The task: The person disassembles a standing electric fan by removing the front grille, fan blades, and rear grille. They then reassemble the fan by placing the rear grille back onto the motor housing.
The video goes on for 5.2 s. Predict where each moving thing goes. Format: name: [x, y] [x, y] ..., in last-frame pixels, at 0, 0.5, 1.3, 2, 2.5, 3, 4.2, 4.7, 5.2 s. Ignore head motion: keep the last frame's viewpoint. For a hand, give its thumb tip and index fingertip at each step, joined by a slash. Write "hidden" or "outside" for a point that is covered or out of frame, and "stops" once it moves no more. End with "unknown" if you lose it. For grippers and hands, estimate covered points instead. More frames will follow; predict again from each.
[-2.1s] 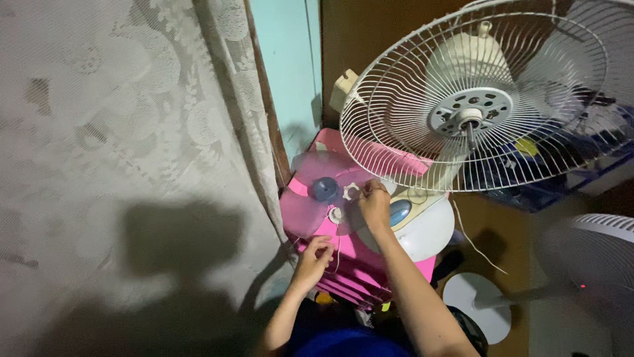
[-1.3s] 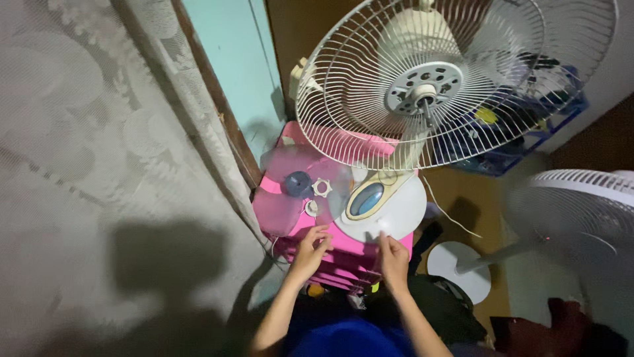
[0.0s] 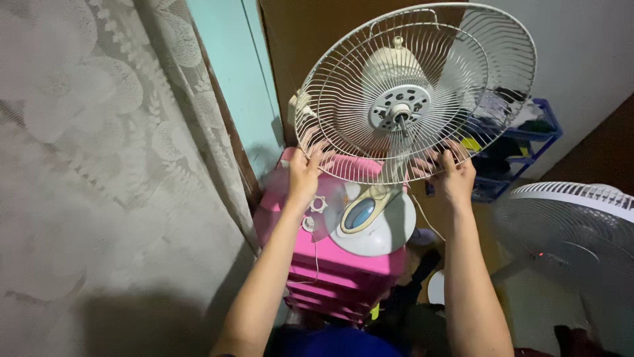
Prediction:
white wire rear fan grille: [406, 99] [405, 95] [408, 91] [410, 93] [391, 118] stops
white pedestal fan: [573, 246] [573, 246] [573, 246] [573, 246] [573, 246] [573, 246] [595, 215] [608, 213] [616, 214]
left hand: [320, 151]/[317, 135] [320, 152]/[317, 136] [322, 148]/[317, 127] [326, 132]/[315, 116] [331, 201]/[315, 186] [449, 249]/[450, 246] [497, 173]/[484, 181] [495, 176]/[485, 181] [498, 180]/[485, 187]
right hand: [448, 151]/[449, 141] [446, 144]/[447, 136] [448, 142]/[447, 135] [488, 97]/[493, 89] [477, 171]/[476, 161] [581, 320]/[550, 311] outside outside outside

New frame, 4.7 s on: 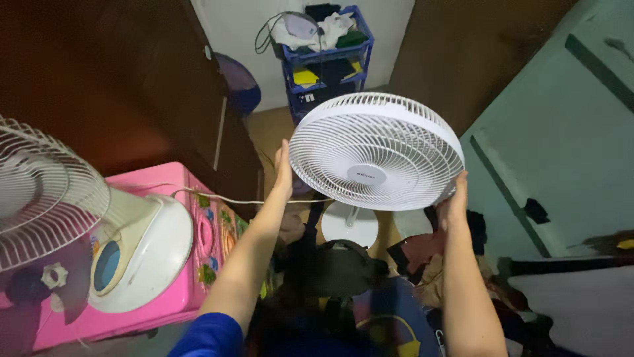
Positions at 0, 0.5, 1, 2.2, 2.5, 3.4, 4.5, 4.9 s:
white wire rear fan grille: [35, 191] [35, 191] [35, 191] [35, 191] [35, 191] [28, 131] [118, 267] outside
white pedestal fan: [375, 154] [381, 153] [385, 152] [325, 179] stops
left hand: [285, 143]/[293, 145] [295, 145]/[300, 149] [299, 139]/[303, 147] [135, 303]/[161, 289] [89, 302]/[105, 289] outside [55, 321]/[51, 305] outside
right hand: [467, 172]/[457, 168] [473, 169]/[455, 167] [475, 169]/[452, 171] [207, 231]/[200, 232] [170, 243]/[169, 243] [147, 160]/[149, 149] [167, 226]/[168, 214] [112, 268]/[111, 258]

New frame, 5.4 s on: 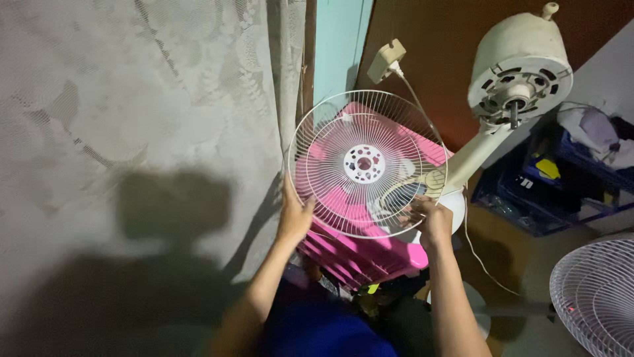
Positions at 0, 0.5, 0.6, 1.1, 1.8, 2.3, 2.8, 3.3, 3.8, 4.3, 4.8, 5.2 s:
white wire rear fan grille: [365, 164] [370, 154] stops
left hand: [314, 192]/[290, 167] [351, 212]/[370, 206] [347, 210]/[364, 206] [352, 199]/[362, 194] [372, 233]/[377, 212] [379, 254]/[380, 253] [390, 242]/[388, 213] [389, 246]/[389, 215] [415, 253]/[421, 228] [406, 230]/[407, 211] [387, 237]/[385, 206] [385, 238]/[385, 208]
right hand: [423, 203]/[415, 197] [416, 190]/[408, 190] [414, 187]/[406, 190] [430, 193]/[413, 190] [447, 252]/[438, 265] [454, 271]/[465, 264] [428, 262]/[427, 249] [410, 266]/[415, 244] [413, 270]/[417, 248] [437, 222]/[436, 206] [413, 221]/[411, 204] [413, 222]/[410, 204]

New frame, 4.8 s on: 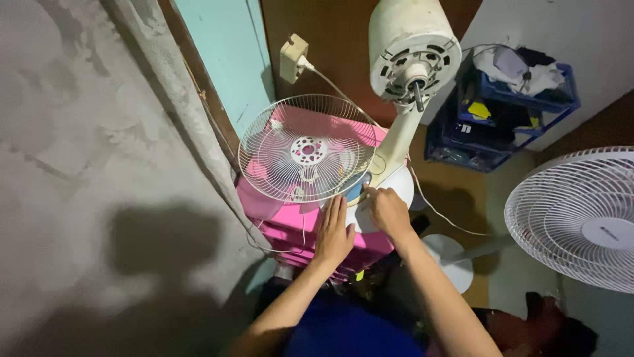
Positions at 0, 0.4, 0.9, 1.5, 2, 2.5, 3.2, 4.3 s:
left hand: [353, 226]/[342, 198] [351, 228]/[341, 200] [352, 227]/[347, 201] [351, 234]/[350, 205] [356, 88]/[348, 61] [367, 46]/[375, 24] [342, 92]/[340, 75] [365, 236]/[371, 219]
right hand: [372, 203]/[366, 188] [372, 204]/[364, 187] [369, 213]/[361, 189] [363, 218]/[364, 189] [376, 209]/[379, 193] [375, 213]/[373, 203] [394, 192]/[387, 187] [413, 169]/[416, 157]

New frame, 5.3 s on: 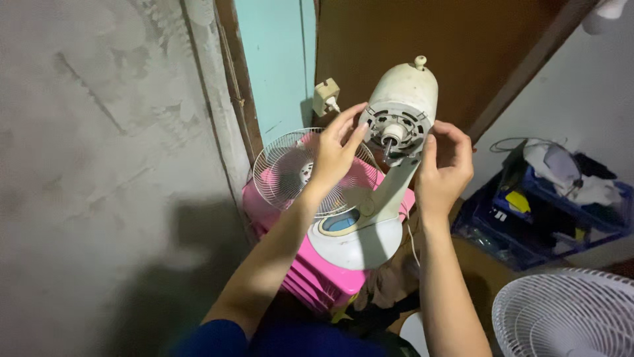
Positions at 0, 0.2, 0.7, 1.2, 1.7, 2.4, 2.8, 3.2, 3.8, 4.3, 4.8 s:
left hand: [365, 126]/[364, 106] [364, 123]/[364, 109] [366, 124]/[365, 107] [363, 122]/[364, 105] [313, 207]/[317, 190] [341, 310]/[357, 282] [363, 336]/[378, 315] [373, 337]/[385, 332] [456, 338]/[461, 344] [444, 329]/[454, 310] [335, 243]/[342, 240]
right hand: [430, 136]/[437, 125] [433, 135]/[439, 124] [426, 137]/[435, 123] [422, 138]/[435, 124] [397, 208]/[400, 206] [409, 325]/[430, 324] [414, 355]/[430, 343] outside/[415, 341] outside [499, 344]/[488, 337] [394, 249]/[385, 250]

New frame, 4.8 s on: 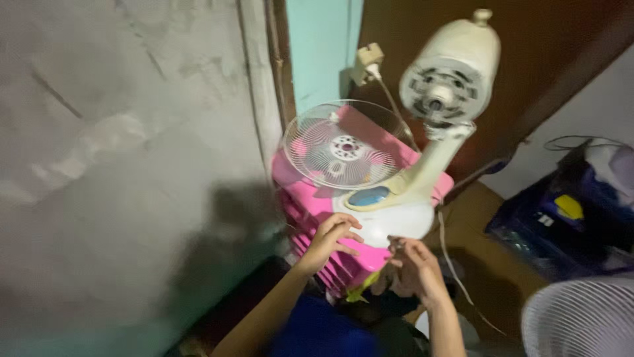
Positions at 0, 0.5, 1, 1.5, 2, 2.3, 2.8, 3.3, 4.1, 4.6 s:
white wire rear fan grille: [345, 147] [345, 147] [335, 152] [344, 185] [342, 249] [367, 224] [417, 134] [447, 117] stops
left hand: [347, 226]/[355, 224] [316, 203]/[318, 182] [311, 186]/[312, 181] [290, 169]/[282, 148] [282, 253]/[264, 243] [294, 241]/[276, 228] [314, 144]/[294, 117] [332, 120]/[317, 90] [333, 120]/[319, 90] [333, 102]/[317, 64]
right hand: [409, 242]/[399, 242] [373, 186]/[368, 190] [376, 198]/[369, 201] [399, 238]/[392, 228] [416, 279]/[408, 263] [450, 248]/[450, 239] [517, 189]/[521, 181] [539, 183]/[540, 176] [533, 181]/[536, 174] [513, 180]/[504, 182]

